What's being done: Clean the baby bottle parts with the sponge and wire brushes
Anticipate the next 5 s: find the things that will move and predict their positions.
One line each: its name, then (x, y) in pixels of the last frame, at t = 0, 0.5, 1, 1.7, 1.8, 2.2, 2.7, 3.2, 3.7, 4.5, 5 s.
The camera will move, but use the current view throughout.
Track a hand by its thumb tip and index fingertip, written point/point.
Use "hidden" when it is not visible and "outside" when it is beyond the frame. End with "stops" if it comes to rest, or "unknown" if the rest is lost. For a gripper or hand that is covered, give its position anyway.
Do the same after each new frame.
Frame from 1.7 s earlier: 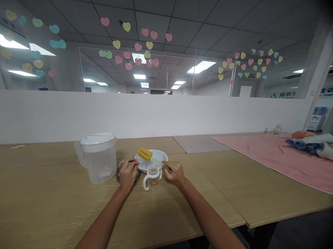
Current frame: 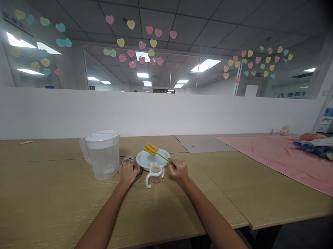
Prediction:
yellow sponge brush with green handle: (156, 153) (161, 151) (162, 161) (157, 162) (157, 161) (157, 159) (156, 155) (156, 157) (157, 157) (159, 154) (159, 154)
white bottle collar with nipple: hidden hidden hidden (147, 165) (147, 165) (145, 163) (142, 160) (140, 156) (141, 158) (132, 161) hidden
left hand: (135, 165)/(136, 168) (137, 162)/(138, 160) (148, 166)/(150, 166) (146, 165)/(149, 161) (146, 164)/(149, 160) (144, 165)/(146, 162) (142, 163)/(142, 162) (141, 160)/(140, 157) (140, 161)/(141, 153) (129, 160)/(132, 157) (136, 169)/(137, 169)
right hand: (171, 163)/(168, 160) (173, 160)/(169, 156) (175, 163)/(169, 162) (176, 164)/(169, 163) (176, 164)/(169, 162) (176, 164)/(170, 161) (177, 162)/(171, 160) (177, 162)/(171, 161) (179, 162)/(173, 161) stops

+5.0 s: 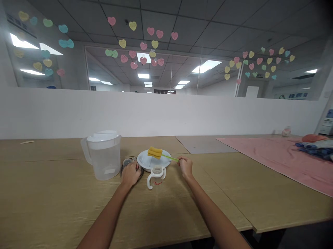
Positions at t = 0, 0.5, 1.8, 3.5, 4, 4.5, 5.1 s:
yellow sponge brush with green handle: (160, 155) (162, 152) hidden (164, 155) (169, 157) (174, 159) (175, 159)
clear baby bottle with white handles: (158, 175) (158, 175) (144, 158) (137, 158) (134, 158) (162, 175) (160, 174)
left hand: (137, 169)/(138, 170) (144, 166)/(147, 164) (149, 161)/(141, 150) (137, 162)/(145, 153) (140, 158)/(132, 150) (166, 182)/(162, 165) (140, 163)/(140, 160)

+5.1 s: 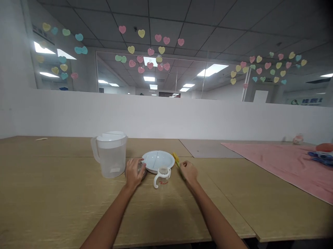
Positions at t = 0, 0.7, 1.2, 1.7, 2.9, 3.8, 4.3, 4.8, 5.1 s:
thin wire brush: (156, 159) (160, 150) (163, 143) (160, 142) (155, 145) (155, 146) (156, 146) (154, 150) (152, 152)
clear bottle straw with disc and weighted tip: hidden hidden (141, 149) (142, 156) (149, 166) (150, 161) stops
left hand: (144, 163)/(144, 161) (136, 164)/(135, 169) (138, 160)/(142, 154) (146, 160)/(148, 156) (150, 164)/(150, 162) (150, 164)/(152, 165) stops

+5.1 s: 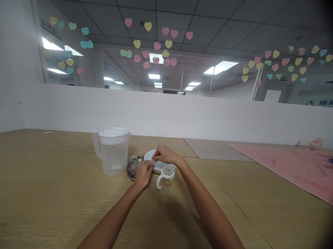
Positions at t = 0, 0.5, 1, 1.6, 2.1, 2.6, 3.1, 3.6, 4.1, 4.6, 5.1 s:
thin wire brush: (156, 151) (153, 156) (152, 156) hidden hidden hidden hidden hidden hidden (154, 153) (170, 139)
right hand: (156, 160)/(154, 162) (154, 152)/(157, 158) (150, 153)/(157, 161) (149, 155)/(156, 163) (150, 158)/(155, 165) (152, 162)/(155, 167) (153, 160)/(152, 159) (150, 154)/(153, 156) (152, 152)/(154, 156) (153, 142)/(157, 146) (177, 133)/(178, 138)

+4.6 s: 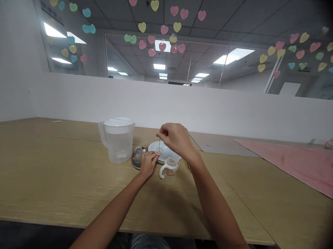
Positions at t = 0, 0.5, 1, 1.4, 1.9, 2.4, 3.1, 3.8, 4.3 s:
white bottle collar with nipple: hidden hidden hidden hidden hidden hidden (148, 160) (146, 156) (145, 153)
thin wire brush: (159, 143) (175, 130) (172, 148) (170, 150) (166, 152) (162, 155) stops
clear bottle straw with disc and weighted tip: (158, 154) (157, 155) (158, 155) (158, 155) (158, 150) (169, 150) (170, 141) (171, 144) (170, 153)
left hand: (158, 156)/(161, 156) (159, 157)/(161, 158) (159, 156)/(161, 157) (160, 156)/(161, 158) (157, 154)/(159, 152) (155, 153)/(154, 148) (142, 152)/(146, 148) (145, 159)/(150, 157) (141, 152)/(144, 152)
right hand: (158, 133)/(162, 137) (183, 126)/(183, 130) (182, 145)/(184, 147) (164, 152)/(163, 153) (161, 151)/(157, 152) (171, 154)/(169, 154) (166, 133)/(162, 133) (168, 139)/(168, 143) (172, 156)/(169, 152)

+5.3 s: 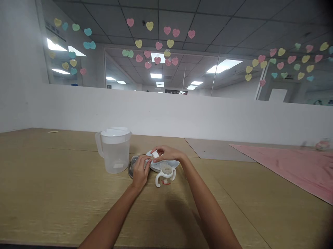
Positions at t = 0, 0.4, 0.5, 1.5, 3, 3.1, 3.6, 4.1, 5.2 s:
white bottle collar with nipple: (155, 154) (154, 150) (154, 149) (152, 161) (146, 158) (146, 157) (150, 154) (164, 166) (169, 167)
left hand: (150, 161)/(151, 159) (150, 157)/(151, 157) (150, 157)/(152, 157) (149, 163)/(151, 160) (144, 160)/(146, 160) (144, 160)/(146, 161) (145, 159)/(146, 158) (150, 162)/(152, 165) (163, 177)/(161, 179)
right hand: (154, 163)/(151, 155) (151, 155)/(152, 148) (152, 155)/(152, 148) (154, 166)/(149, 163) (147, 160)/(142, 156) (148, 158)/(142, 155) (149, 161)/(144, 153) (162, 169)/(160, 160) (171, 168)/(167, 163)

